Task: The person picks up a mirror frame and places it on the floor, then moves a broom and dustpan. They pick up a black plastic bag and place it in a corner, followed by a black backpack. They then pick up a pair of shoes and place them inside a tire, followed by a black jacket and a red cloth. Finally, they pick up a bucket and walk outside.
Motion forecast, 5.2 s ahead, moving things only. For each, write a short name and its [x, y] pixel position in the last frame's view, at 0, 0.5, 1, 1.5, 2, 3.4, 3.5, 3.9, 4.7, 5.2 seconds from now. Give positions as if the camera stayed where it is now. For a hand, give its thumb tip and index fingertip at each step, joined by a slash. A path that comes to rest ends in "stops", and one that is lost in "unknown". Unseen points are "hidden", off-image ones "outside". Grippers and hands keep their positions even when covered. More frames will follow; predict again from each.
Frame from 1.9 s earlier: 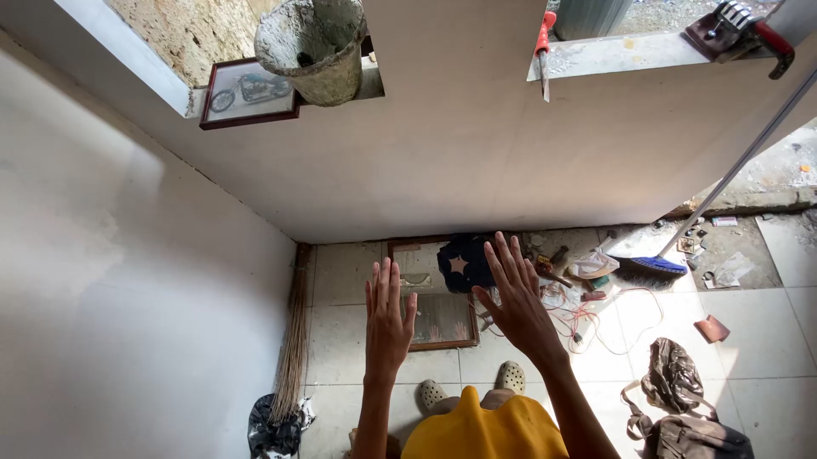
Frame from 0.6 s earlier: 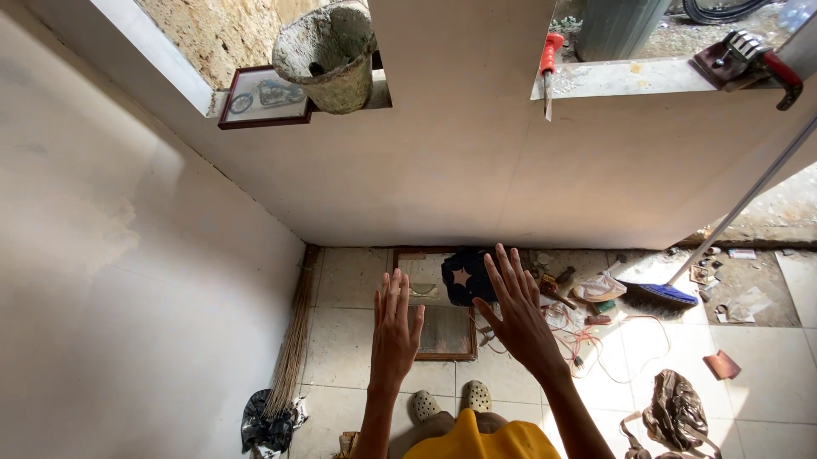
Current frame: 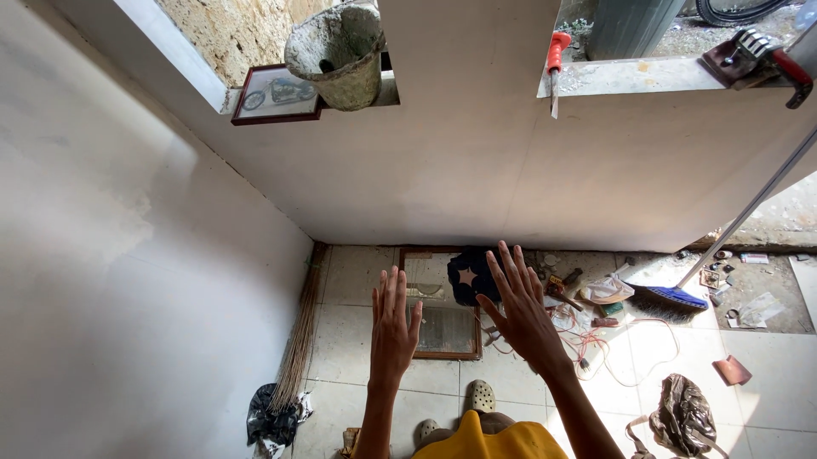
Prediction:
left hand: [418, 301]/[400, 270] [395, 329]/[379, 299] [414, 357]/[399, 328] [422, 351]/[409, 333] [437, 374]/[427, 366] [434, 359]/[426, 356] [435, 358]/[426, 353] [441, 348]/[431, 333] [605, 402]/[601, 361] [791, 449]/[793, 402]
right hand: [477, 301]/[491, 255] [443, 335]/[455, 290] [472, 355]/[481, 312] [472, 351]/[477, 333] [475, 361]/[484, 357] [468, 349]/[466, 352] [468, 348]/[470, 348] [474, 347]/[479, 327] [704, 449]/[730, 414] outside

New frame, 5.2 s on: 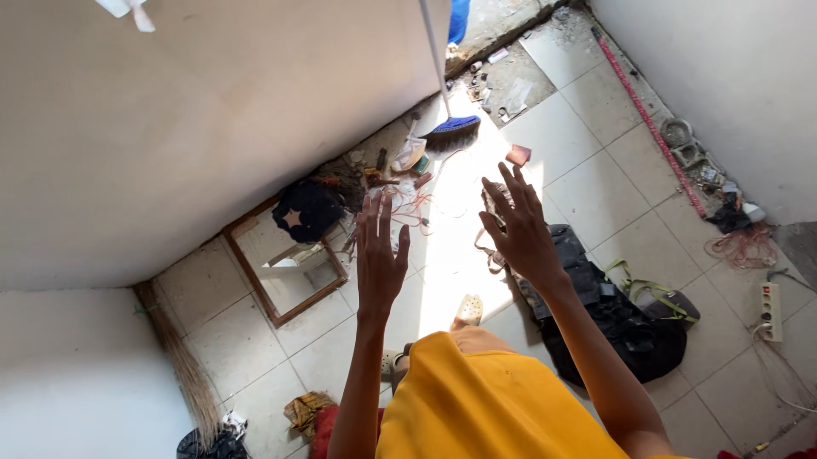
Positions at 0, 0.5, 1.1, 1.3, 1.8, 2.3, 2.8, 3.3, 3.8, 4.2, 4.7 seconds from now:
blue broom with long handle: [452, 130] [452, 130] [452, 130] [452, 130] [452, 130] outside outside outside outside outside outside
left hand: [405, 228]/[386, 196] [462, 148]/[450, 114] [444, 40]/[431, 10] [449, 13]/outside outside outside outside outside outside outside outside
right hand: [481, 217]/[485, 182] [520, 140]/[524, 102] [504, 34]/outside [501, 14]/outside outside outside outside outside outside outside outside

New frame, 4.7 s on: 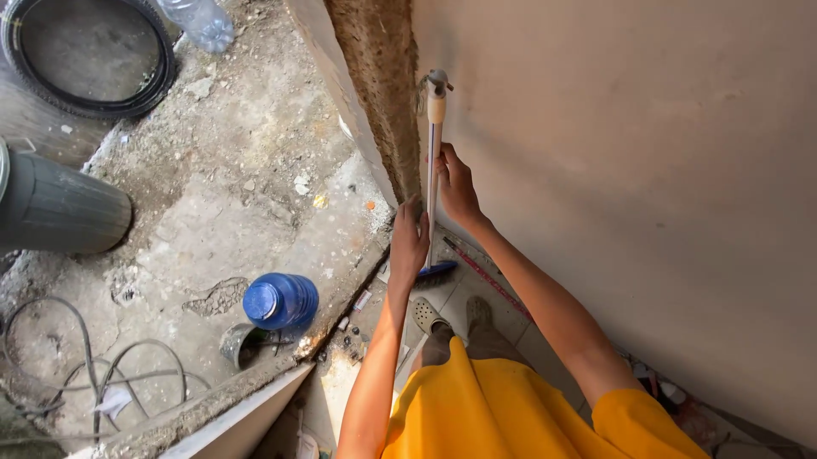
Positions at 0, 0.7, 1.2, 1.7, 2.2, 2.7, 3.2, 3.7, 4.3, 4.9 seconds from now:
left hand: [425, 213]/[416, 194] [421, 224]/[407, 206] [387, 296]/[360, 282] outside outside outside outside outside outside outside
right hand: [437, 156]/[432, 151] [424, 154]/[434, 131] [400, 250]/[384, 223] outside outside outside outside [443, 454]/[439, 457] outside [413, 458]/outside

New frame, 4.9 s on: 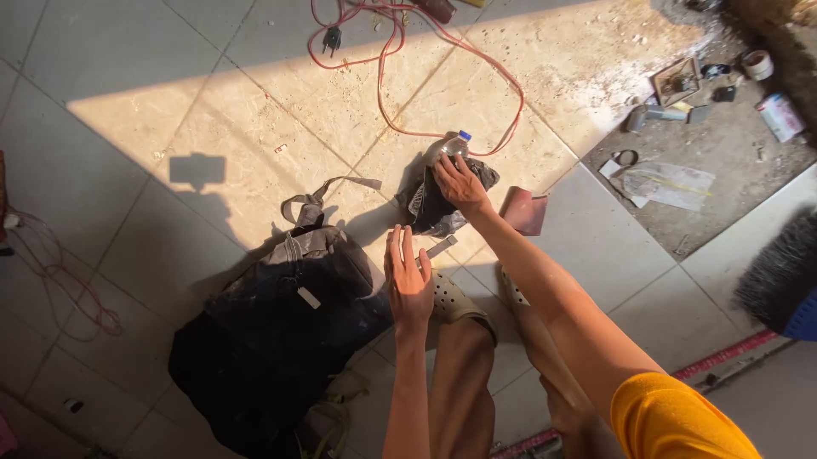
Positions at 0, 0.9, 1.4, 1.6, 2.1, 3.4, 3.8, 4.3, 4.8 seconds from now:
black plastic bag with bottle: [447, 191] [678, 329] [786, 407] [731, 393] stops
left hand: [422, 250]/[406, 227] [701, 362]/[708, 311] outside [798, 445]/[813, 420] [786, 440]/[797, 416] unknown
right hand: [443, 181]/[434, 165] [651, 357]/[651, 372] [759, 427]/[721, 423] [710, 409]/[680, 417] [722, 418]/[687, 410] unknown

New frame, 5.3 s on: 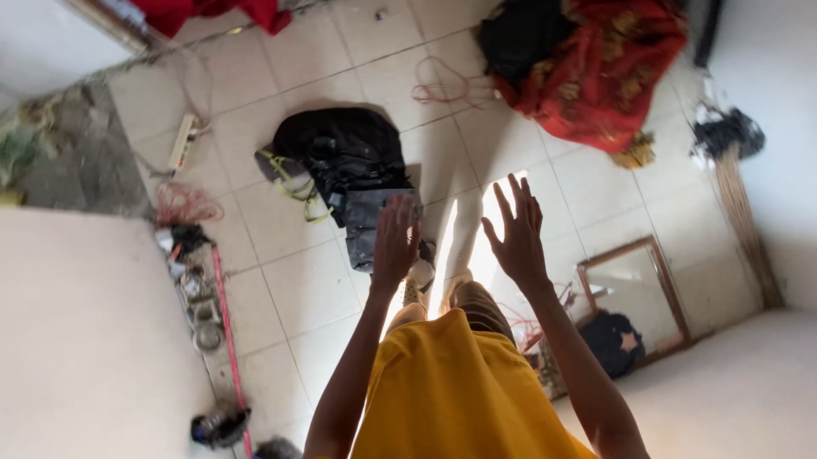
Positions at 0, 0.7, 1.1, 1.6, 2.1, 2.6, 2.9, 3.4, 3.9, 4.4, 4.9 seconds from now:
dark grey satchel bag: [374, 229] [374, 229] [374, 229] [379, 225] [422, 193] [490, 147] [566, 139] [708, 81] outside outside outside
left hand: [417, 222]/[407, 195] [357, 188]/[337, 176] [368, 209]/[353, 201] [387, 231]/[375, 227] [400, 211]/[381, 208] [485, 119]/[492, 89] [581, 106]/[586, 88] [764, 40]/[777, 23] outside outside outside
right hand: [483, 221]/[496, 184] [390, 149]/[380, 124] [401, 197]/[398, 175] [403, 214]/[407, 211] [428, 199]/[435, 192] [535, 135]/[548, 129] [654, 111]/[673, 89] [787, 60]/[806, 31] outside outside outside

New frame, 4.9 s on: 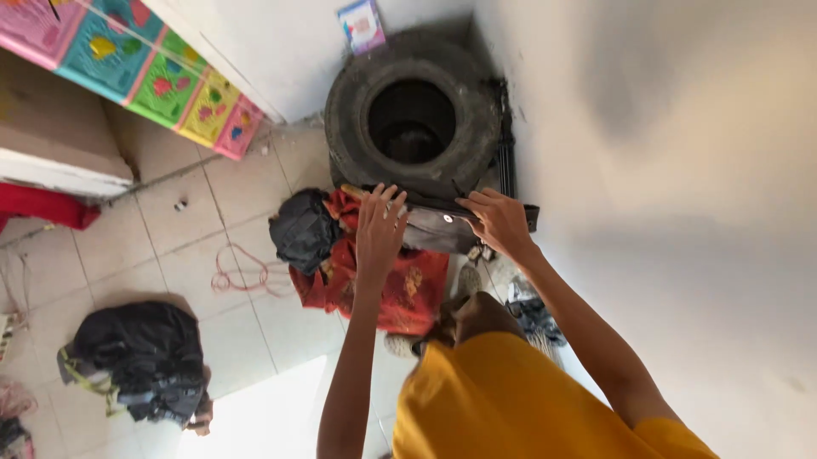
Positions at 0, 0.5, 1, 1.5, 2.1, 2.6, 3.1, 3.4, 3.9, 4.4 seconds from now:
dark grey satchel bag: [440, 224] [440, 136] [408, 86] [415, 98] [415, 98] [415, 98] hidden hidden hidden hidden
left hand: [408, 212]/[402, 194] [410, 125]/[399, 99] [408, 103]/[396, 91] [414, 122]/[402, 111] [330, 252]/[306, 240] outside outside outside outside outside
right hand: [461, 216]/[459, 200] [455, 112]/[453, 99] [424, 59]/[430, 59] [442, 97]/[437, 79] [360, 224]/[343, 199] [242, 438]/[207, 426] outside outside outside outside

